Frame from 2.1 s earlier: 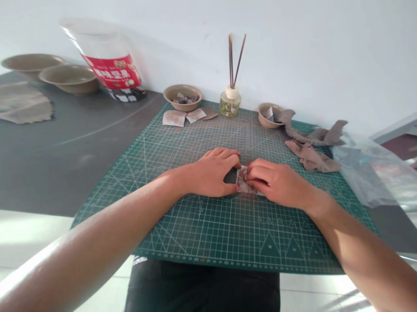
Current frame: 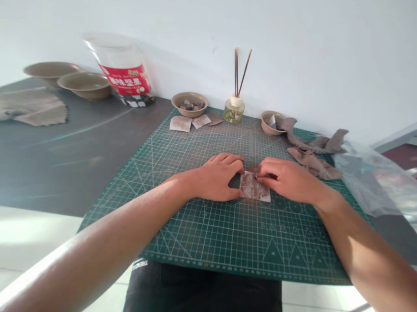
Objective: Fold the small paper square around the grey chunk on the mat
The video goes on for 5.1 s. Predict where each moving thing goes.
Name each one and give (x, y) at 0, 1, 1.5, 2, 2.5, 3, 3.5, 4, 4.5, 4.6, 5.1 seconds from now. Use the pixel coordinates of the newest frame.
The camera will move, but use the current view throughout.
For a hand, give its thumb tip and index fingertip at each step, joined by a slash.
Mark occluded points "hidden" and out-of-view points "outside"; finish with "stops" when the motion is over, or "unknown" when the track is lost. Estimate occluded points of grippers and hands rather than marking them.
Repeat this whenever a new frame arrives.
small grey chunk: (257, 176) (253, 176) (260, 186) (251, 181) (263, 187) (252, 179) (261, 192) (253, 175) (255, 189) (252, 181) (261, 188)
right hand: (259, 184)/(262, 188) (258, 183)/(259, 187) (260, 190)/(260, 195) (258, 185)/(257, 190) (261, 192)/(262, 197) (261, 183)/(262, 188) (259, 192)/(262, 196) (258, 183)/(261, 188) (259, 189)/(261, 195) (260, 186)/(261, 190) (260, 189)/(264, 194)

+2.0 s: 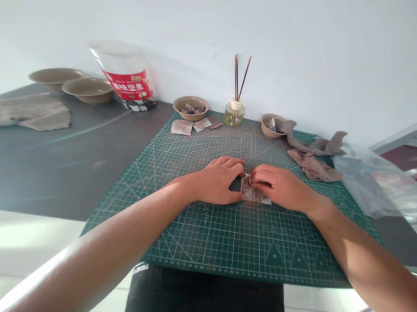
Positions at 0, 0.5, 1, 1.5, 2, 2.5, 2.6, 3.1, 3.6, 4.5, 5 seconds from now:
small grey chunk: (251, 183) (264, 189) (253, 181) (261, 194) (254, 177) (256, 191) (252, 183) (262, 190) (249, 179) (254, 195) (252, 179)
right hand: (258, 187)/(257, 192) (261, 194)/(263, 199) (261, 185)/(262, 190) (260, 194)/(262, 198) (258, 185)/(261, 190) (259, 191)/(262, 197) (260, 187)/(262, 192) (260, 191)/(264, 195) (258, 184)/(258, 190) (257, 195)/(258, 199) (256, 186)/(259, 191)

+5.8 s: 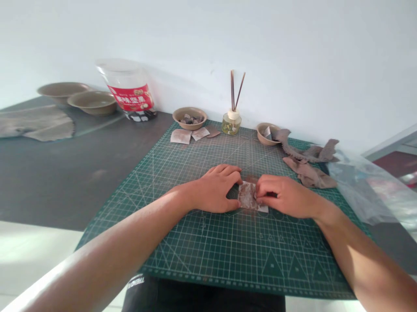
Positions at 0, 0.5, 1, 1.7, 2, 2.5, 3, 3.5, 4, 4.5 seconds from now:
small grey chunk: (256, 196) (242, 191) (256, 190) (253, 201) (257, 194) (247, 194) (259, 191) (245, 192) (258, 193) (241, 190)

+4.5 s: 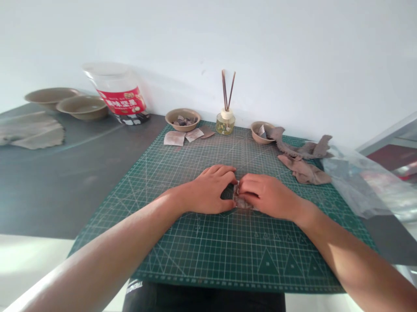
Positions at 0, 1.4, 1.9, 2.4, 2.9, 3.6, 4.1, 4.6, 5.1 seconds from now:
small grey chunk: (238, 191) (248, 187) (243, 200) (250, 185) (250, 185) (243, 196) (243, 197) (243, 197) (245, 192)
right hand: (247, 194)/(249, 199) (250, 195)/(254, 201) (249, 200)/(250, 206) (254, 188)/(254, 192) (254, 189)/(254, 193) (247, 201)/(246, 204) (248, 201)/(248, 206) (248, 201)/(249, 205) (251, 196)/(251, 199)

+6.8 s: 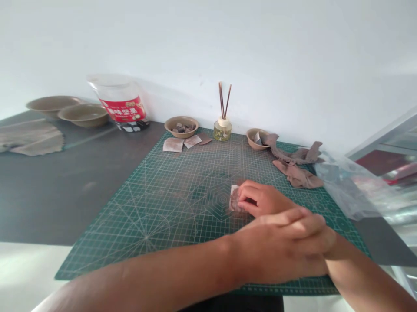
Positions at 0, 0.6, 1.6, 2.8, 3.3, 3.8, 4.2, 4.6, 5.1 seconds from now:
left hand: (308, 258)/(312, 256) (326, 258)/(338, 259) (331, 268)/(347, 277) (331, 264)/(334, 260) (240, 187)/(248, 187) (229, 204)/(236, 191) stops

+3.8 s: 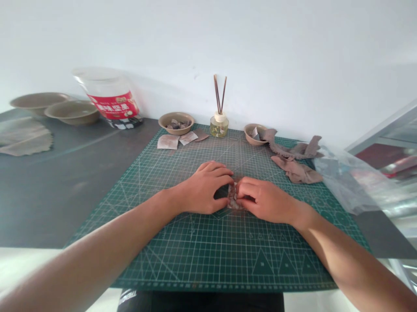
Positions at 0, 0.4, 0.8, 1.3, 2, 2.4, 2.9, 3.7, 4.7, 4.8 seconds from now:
small grey chunk: (237, 197) (237, 198) (237, 198) (238, 195) (243, 189) (245, 196) (238, 192) (246, 199) (245, 202) (236, 197)

